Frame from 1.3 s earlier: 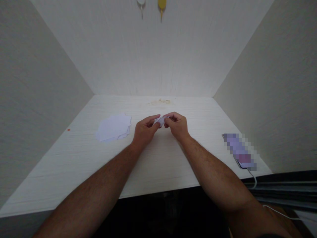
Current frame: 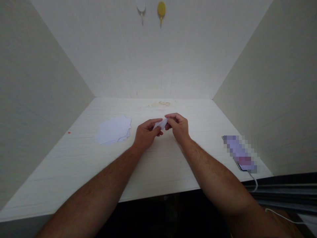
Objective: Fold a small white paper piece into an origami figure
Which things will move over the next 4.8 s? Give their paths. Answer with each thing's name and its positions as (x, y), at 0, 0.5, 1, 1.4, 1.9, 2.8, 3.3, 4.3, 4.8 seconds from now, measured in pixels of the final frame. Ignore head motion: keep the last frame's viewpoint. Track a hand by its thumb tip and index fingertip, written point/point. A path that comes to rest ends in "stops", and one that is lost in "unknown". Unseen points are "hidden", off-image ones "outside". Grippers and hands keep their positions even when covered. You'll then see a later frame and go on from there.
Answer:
left hand: (163, 127)/(162, 120) (157, 120)/(158, 116) (159, 122)/(161, 124) (157, 120)/(159, 124) (158, 122)/(157, 124) stops
right hand: (168, 120)/(166, 117) (163, 122)/(163, 120) (164, 121)/(164, 120) (160, 124)/(165, 117) (160, 125)/(162, 125) (159, 127)/(165, 128) (159, 125)/(165, 127) (163, 121)/(164, 124) (164, 121)/(166, 119)

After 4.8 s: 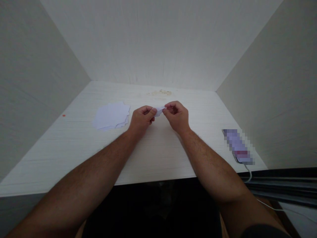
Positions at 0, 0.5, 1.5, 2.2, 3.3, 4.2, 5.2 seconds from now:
right hand: (164, 109)/(166, 108) (164, 109)/(166, 110) (159, 111)/(163, 111) (164, 108)/(165, 110) (163, 109)/(164, 111) (163, 110)/(165, 112) (155, 118)/(160, 123)

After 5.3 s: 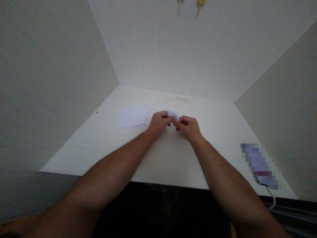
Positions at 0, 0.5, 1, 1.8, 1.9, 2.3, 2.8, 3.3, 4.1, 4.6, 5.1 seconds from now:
left hand: (176, 118)/(173, 120) (177, 117)/(173, 121) (176, 116)/(172, 120) (177, 119)/(175, 119) (177, 119)/(175, 119) (175, 118)/(172, 118) (177, 117)/(174, 119) (176, 116)/(174, 117) (175, 115)/(171, 117) (174, 117)/(171, 118) (172, 113)/(169, 114)

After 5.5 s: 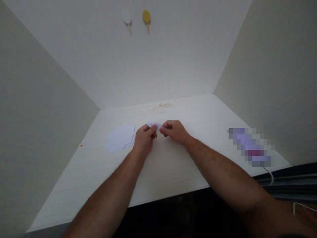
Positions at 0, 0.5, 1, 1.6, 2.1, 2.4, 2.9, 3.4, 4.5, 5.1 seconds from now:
left hand: (158, 126)/(156, 128) (158, 126)/(157, 128) (161, 128)/(159, 130) (160, 129)/(161, 131) (160, 129)/(161, 132) (159, 128)/(160, 132) (159, 129)/(159, 133) (159, 129)/(159, 133) (160, 129)/(158, 133) (158, 129)/(158, 130)
right hand: (159, 129)/(162, 131) (163, 125)/(163, 124) (162, 126)/(161, 124) (162, 128)/(161, 129) (161, 128)/(161, 130) (161, 129)/(160, 131) stops

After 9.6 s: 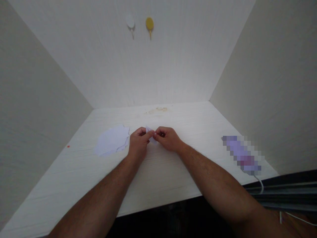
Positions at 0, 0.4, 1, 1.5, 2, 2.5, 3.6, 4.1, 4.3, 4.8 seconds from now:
right hand: (154, 136)/(156, 138) (154, 136)/(156, 139) (154, 133)/(158, 136) (155, 133)/(157, 136) (155, 134)/(158, 138) (157, 132)/(158, 136) (157, 131)/(157, 131) (156, 133)/(157, 134) stops

